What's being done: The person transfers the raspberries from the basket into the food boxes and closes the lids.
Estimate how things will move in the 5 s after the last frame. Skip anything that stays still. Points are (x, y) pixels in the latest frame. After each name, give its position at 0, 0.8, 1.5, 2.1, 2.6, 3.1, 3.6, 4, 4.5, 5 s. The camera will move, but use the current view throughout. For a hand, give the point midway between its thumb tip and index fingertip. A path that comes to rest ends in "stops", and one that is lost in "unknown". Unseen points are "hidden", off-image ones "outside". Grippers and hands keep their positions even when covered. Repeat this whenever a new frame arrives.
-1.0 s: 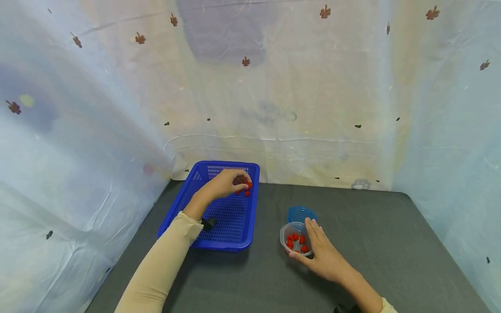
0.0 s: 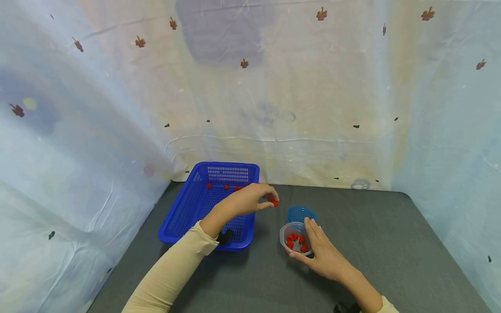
red raspberry: (276, 203) (292, 220) (297, 231) hidden hidden hidden hidden hidden hidden hidden
left hand: (273, 206) (290, 224) (295, 233) (293, 227) (284, 206) (267, 186) (248, 176) (244, 181) (242, 188) (241, 192)

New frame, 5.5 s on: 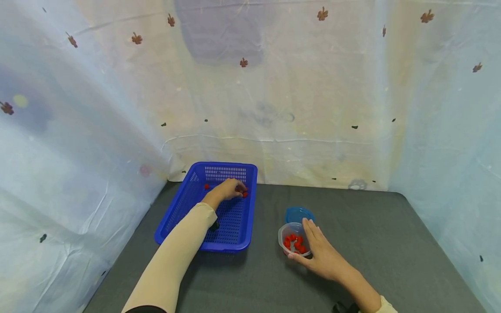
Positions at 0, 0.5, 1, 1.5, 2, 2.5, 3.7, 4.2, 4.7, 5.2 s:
red raspberry: (244, 195) (243, 197) (242, 199) (242, 200) (241, 192) (245, 185) (266, 193) (283, 205) (293, 217) hidden
left hand: (241, 194) (239, 197) (238, 199) (237, 199) (237, 192) (242, 186) (263, 195) (280, 207) (291, 220) (294, 227)

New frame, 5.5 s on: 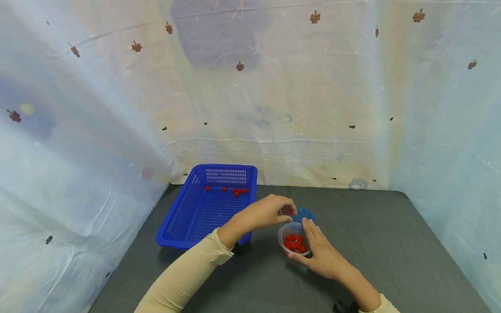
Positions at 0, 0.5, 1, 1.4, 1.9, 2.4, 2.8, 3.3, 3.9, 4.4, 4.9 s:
left hand: (291, 220) (274, 195) (253, 177) (243, 176) (238, 183) (233, 190) (232, 194) (233, 195) (233, 196) (232, 197) (234, 192)

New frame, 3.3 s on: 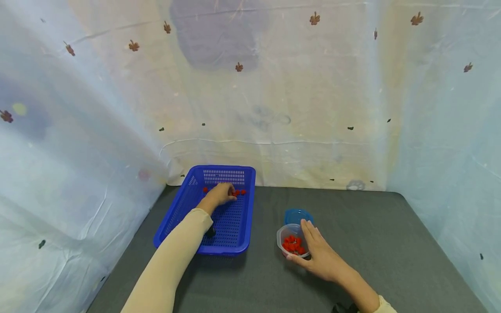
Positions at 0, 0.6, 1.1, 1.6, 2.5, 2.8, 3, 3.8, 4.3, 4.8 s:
red raspberry: (234, 195) (234, 195) (234, 196) (235, 191) (246, 182) (249, 183) (255, 186) (277, 204) (289, 218) hidden
left hand: (231, 196) (231, 198) (230, 198) (233, 193) (241, 184) (246, 185) (252, 188) (274, 208) (285, 222) (290, 229)

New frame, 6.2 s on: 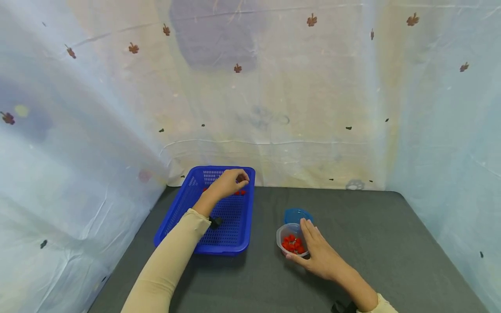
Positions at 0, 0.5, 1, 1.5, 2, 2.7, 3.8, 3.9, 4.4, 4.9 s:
red raspberry: (237, 193) (237, 193) (237, 193) (237, 193) (237, 193) (237, 192) (238, 189) (238, 189) (237, 183) (245, 181)
left hand: (245, 183) (237, 184) (234, 188) (233, 190) (233, 193) (234, 195) (235, 192) (235, 191) (234, 185) (243, 183)

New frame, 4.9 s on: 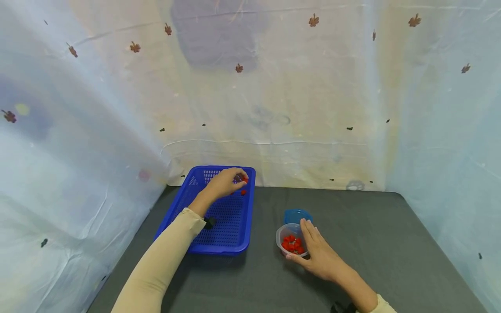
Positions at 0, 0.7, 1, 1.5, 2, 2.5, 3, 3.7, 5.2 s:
red raspberry: (246, 181) (268, 194) (277, 204) (286, 211) hidden hidden hidden hidden hidden
left hand: (244, 183) (265, 198) (274, 207) (286, 216) (286, 216) (275, 204) (257, 187) (244, 180) (240, 194)

